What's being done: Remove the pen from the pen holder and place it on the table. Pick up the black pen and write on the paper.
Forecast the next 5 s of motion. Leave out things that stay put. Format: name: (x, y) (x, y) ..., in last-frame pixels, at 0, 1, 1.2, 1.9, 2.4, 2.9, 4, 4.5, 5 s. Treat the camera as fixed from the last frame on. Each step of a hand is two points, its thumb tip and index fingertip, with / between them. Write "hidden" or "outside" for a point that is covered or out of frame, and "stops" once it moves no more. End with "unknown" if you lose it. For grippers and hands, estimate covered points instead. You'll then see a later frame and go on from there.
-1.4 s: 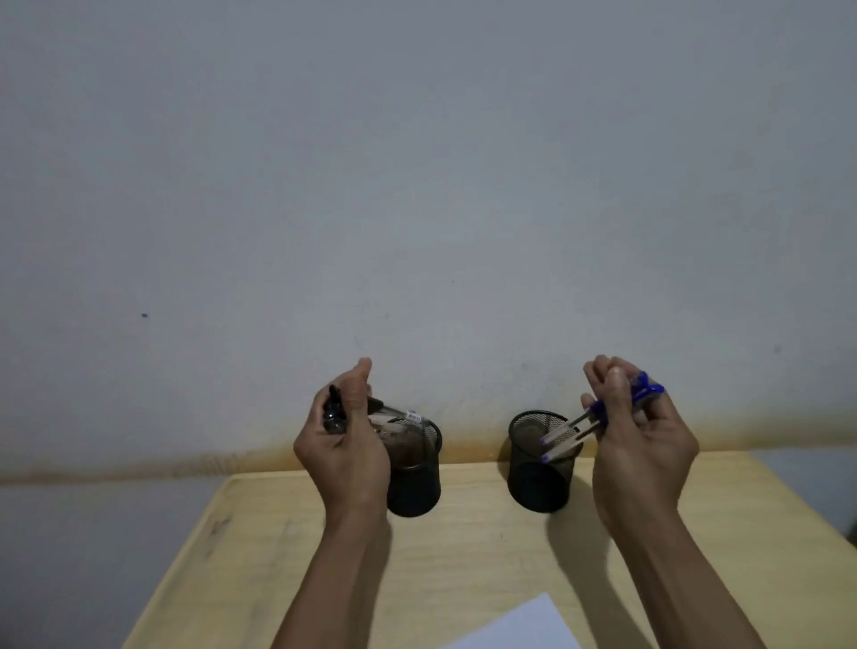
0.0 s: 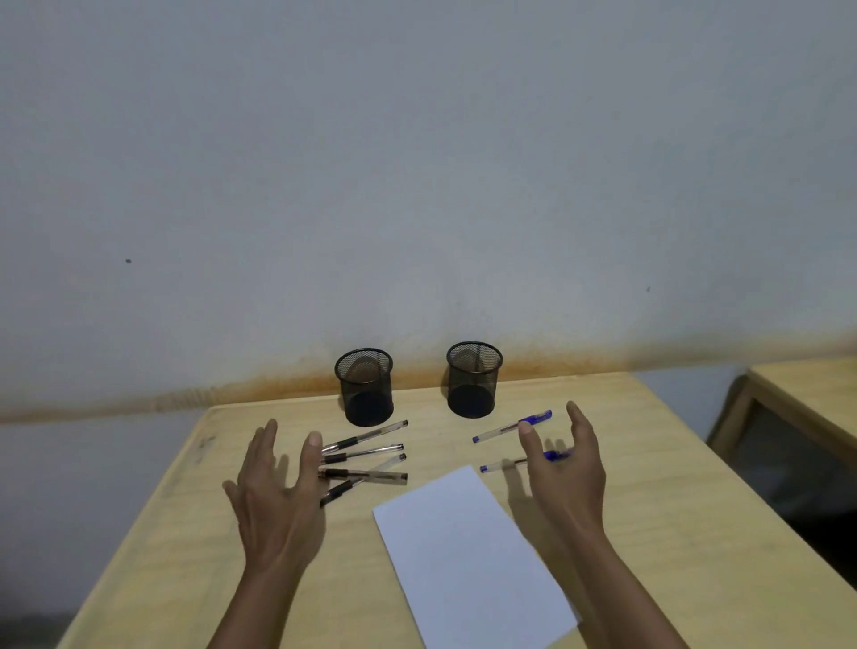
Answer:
black pen with dark barrel: (364, 475) (343, 469) (340, 468) (430, 501) (543, 435) (466, 471) (454, 505) (442, 508) (434, 525)
clear pen cap with black clip: hidden hidden hidden (370, 522) (356, 510) (283, 515) (283, 524) stops
left hand: (320, 447)/(279, 423) (313, 524)/(276, 493) (311, 526)/(274, 493) (371, 526)/(372, 499) (346, 522)/(353, 526) (285, 527)/(274, 522) (380, 580)/(368, 552) (387, 582)/(366, 540) (387, 582)/(367, 541)
right hand: (528, 426)/(567, 397) (360, 456)/(362, 457) (357, 460)/(358, 463) (434, 483)/(436, 488) (516, 427)/(515, 439) (443, 467)/(443, 469) (409, 513)/(419, 511) (387, 525)/(393, 517) (375, 529)/(402, 535)

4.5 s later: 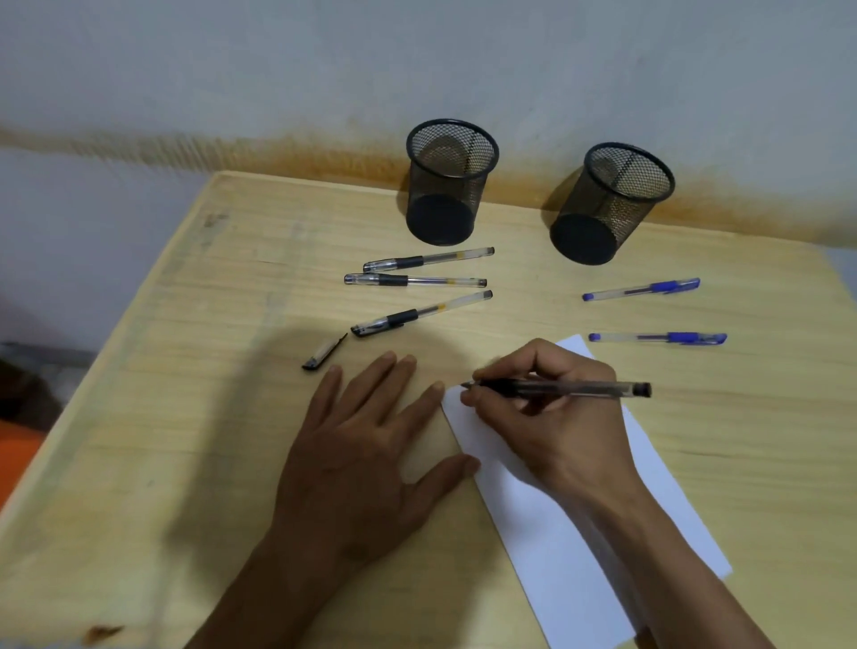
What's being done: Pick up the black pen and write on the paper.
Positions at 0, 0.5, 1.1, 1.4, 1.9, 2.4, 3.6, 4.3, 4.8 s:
black pen with dark barrel: (558, 388) (538, 405) (539, 404) (543, 401) (544, 401) (551, 399) (582, 375) (642, 390) (629, 402)
clear pen cap with black clip: (324, 352) (324, 352) (324, 352) (324, 352) (324, 352) (324, 352) (324, 352) (330, 349) (435, 415)
left hand: (463, 456)/(431, 392) (463, 456)/(431, 393) (462, 456)/(431, 390) (461, 454)/(431, 389) (462, 455)/(431, 390) (462, 453)/(431, 389) (475, 462)/(436, 390) (311, 347)/(306, 351) (431, 415)/(450, 404)
right hand: (470, 388)/(483, 383) (454, 391)/(486, 402) (457, 393)/(488, 404) (462, 390)/(495, 404) (464, 392)/(498, 406) (474, 395)/(506, 406) (502, 361)/(516, 361) (582, 379)/(581, 359) (591, 398)/(587, 398)

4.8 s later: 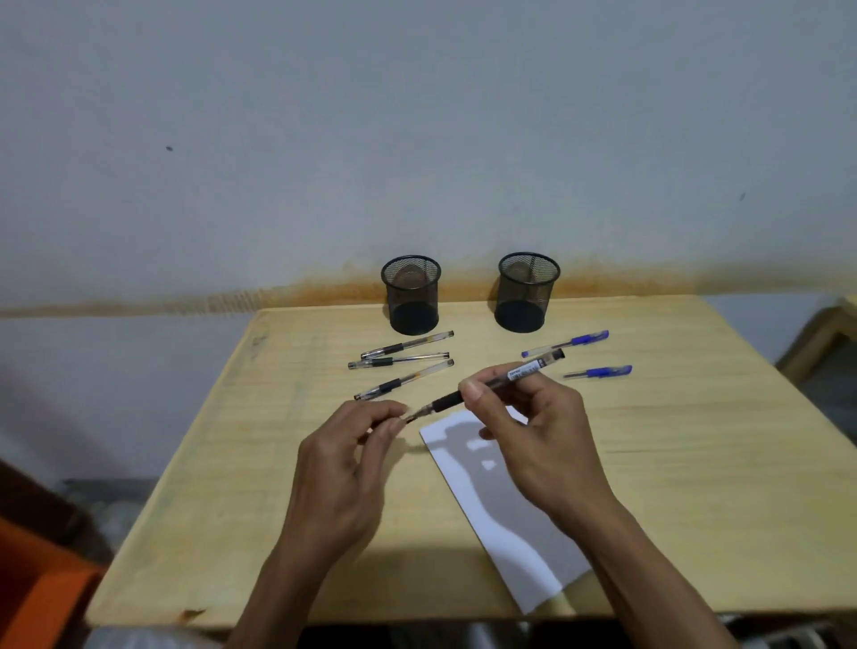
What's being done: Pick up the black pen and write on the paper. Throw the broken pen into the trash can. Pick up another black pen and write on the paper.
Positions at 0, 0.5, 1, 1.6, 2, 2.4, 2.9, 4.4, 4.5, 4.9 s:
black pen with dark barrel: (490, 384) (522, 386) (528, 401) (788, 525) outside outside hidden hidden hidden hidden
black pen with clear barrel: (404, 380) (404, 380) (404, 380) (404, 380) hidden hidden hidden (397, 383) (397, 382) (398, 410)
clear pen cap with black clip: (399, 422) (432, 422) (449, 420) (716, 490) hidden hidden hidden hidden hidden hidden
clear pen cap with black clip: hidden hidden hidden hidden hidden hidden hidden (367, 396) (367, 395) (359, 414)
left hand: (393, 416)/(405, 410) (412, 420)/(426, 415) (437, 417)/(452, 412) (708, 482)/(715, 480) outside outside outside/(854, 504) (368, 431)/(345, 405) (364, 434)/(344, 407) (362, 432)/(352, 388)
right hand: (472, 386)/(467, 385) (502, 388)/(497, 387) (499, 410)/(504, 382) (748, 507)/(760, 489) outside outside outside (397, 379)/(398, 374) (397, 378)/(398, 373) (386, 403)/(388, 403)

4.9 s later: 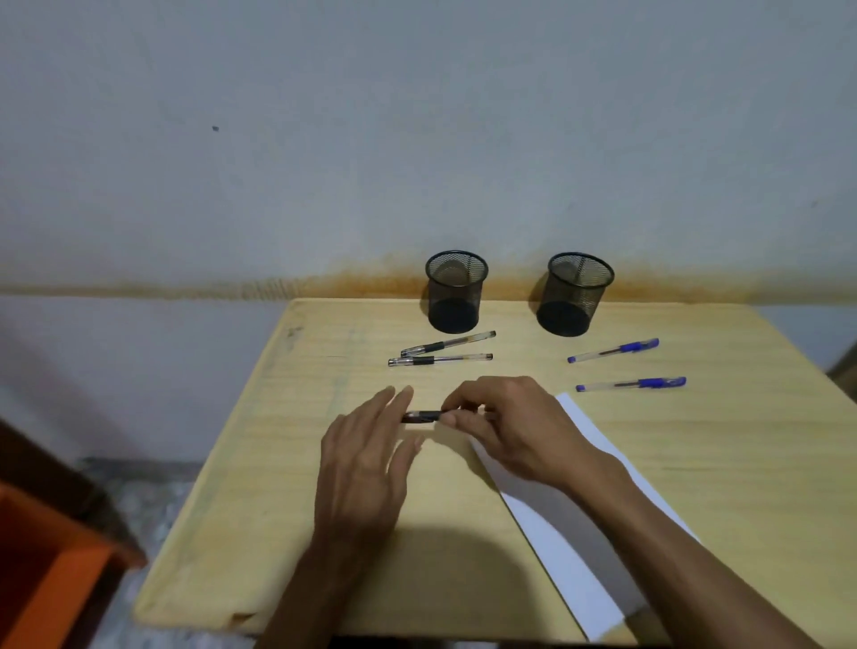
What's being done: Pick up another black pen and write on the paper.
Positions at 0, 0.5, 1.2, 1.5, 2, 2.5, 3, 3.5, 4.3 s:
black pen with clear barrel: (453, 415) (572, 409) (632, 392) (624, 414) (552, 416) (544, 431) (538, 439) (539, 435) (545, 430)
clear pen cap with black clip: (411, 418) (510, 450) (411, 402) stops
left hand: (413, 437)/(403, 390) (536, 453)/(526, 432) (424, 402)/(419, 394) (424, 409)/(413, 403) (489, 478)/(463, 454) (486, 480)/(462, 444) stops
right hand: (443, 408)/(442, 408) (561, 426)/(557, 423) (567, 401)/(580, 395) (559, 420)/(570, 418) (504, 441)/(507, 432) (484, 435)/(501, 436) (477, 436)/(500, 443) (479, 437)/(505, 444) (488, 436)/(513, 443)

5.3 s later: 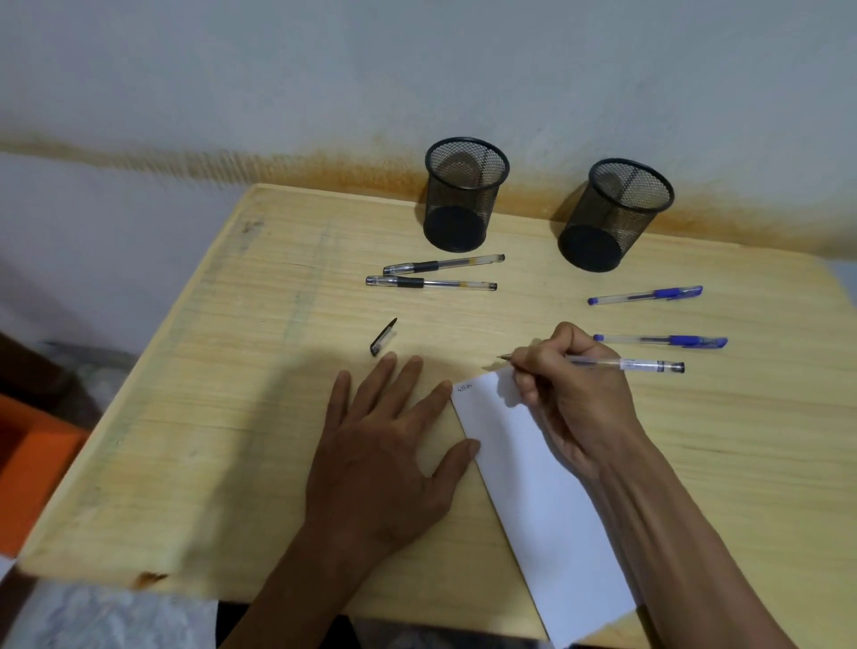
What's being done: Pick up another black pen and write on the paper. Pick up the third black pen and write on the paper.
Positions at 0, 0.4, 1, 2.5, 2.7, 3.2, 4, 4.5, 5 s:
black pen with clear barrel: (593, 363) (678, 437) (679, 424) (615, 424) (593, 416) (584, 301) (541, 307) (521, 310) (521, 310)
black pen with clear barrel: (431, 282) (431, 282) (431, 282) (431, 282) (431, 282) (431, 282) (431, 282) (511, 231) (615, 409)
clear pen cap with black clip: (383, 337) (383, 337) (483, 383) (483, 412) (491, 403) (561, 257) hidden hidden (516, 271)
clear pen cap with black clip: hidden hidden hidden hidden hidden hidden (384, 280) (478, 192) (541, 445)
left hand: (467, 443)/(443, 387) (394, 348)/(375, 333) (482, 402)/(492, 373) (488, 419)/(506, 391) (497, 415)/(509, 388) (501, 424)/(468, 367) (491, 465)/(476, 399) (490, 455)/(471, 394) (524, 438)/(517, 424)
right hand: (513, 358)/(548, 368) (573, 415)/(600, 415) (604, 417)/(612, 402) (650, 436)/(784, 298) (593, 417)/(592, 388) (581, 298)/(582, 308) (499, 267)/(504, 259) (546, 260)/(543, 268) (716, 394)/(660, 389)

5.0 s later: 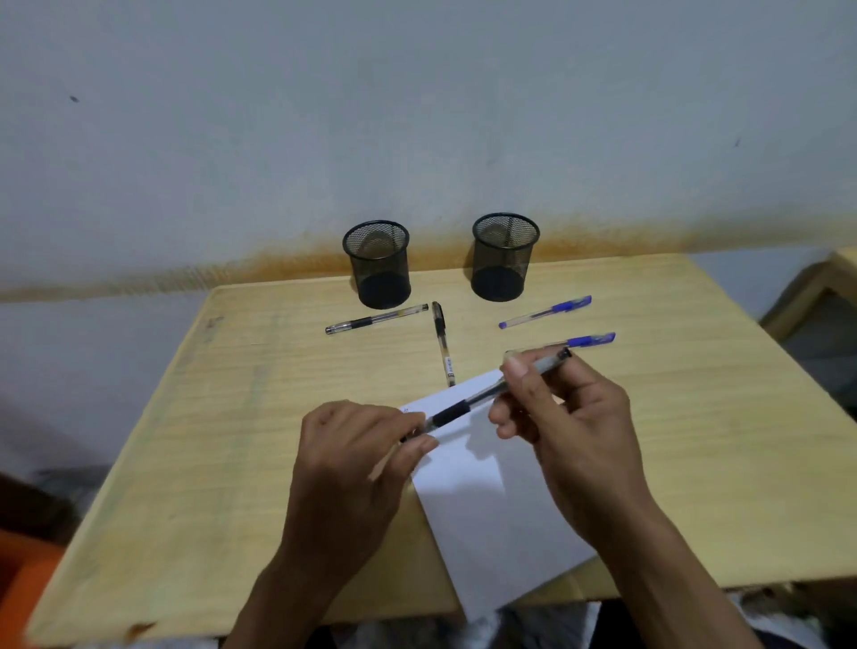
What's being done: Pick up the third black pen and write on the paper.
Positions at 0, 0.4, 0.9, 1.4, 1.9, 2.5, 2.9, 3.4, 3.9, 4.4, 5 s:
black pen with clear barrel: (482, 397) (628, 315) (505, 384) (492, 404) (489, 392) (484, 410) (478, 413) (480, 409) (482, 408) (481, 406) (504, 377)
clear pen cap with black clip: (416, 431) (359, 431) (356, 403) (345, 401) (334, 398) stops
left hand: (420, 435)/(420, 427) (349, 437)/(355, 441) (349, 402)/(343, 408) (396, 439)/(377, 405) (411, 469)/(390, 432) (412, 467)/(384, 427) (414, 466)/(387, 422) (414, 466)/(387, 421) stops
right hand: (511, 365)/(495, 373) (602, 290)/(583, 317) (455, 385)/(464, 383) (445, 414)/(452, 409) (433, 415)/(436, 401) (426, 410)/(442, 414) (423, 414)/(437, 418) (425, 416)/(444, 419) (427, 414)/(447, 417) (429, 411)/(449, 416) (449, 389)/(461, 390)

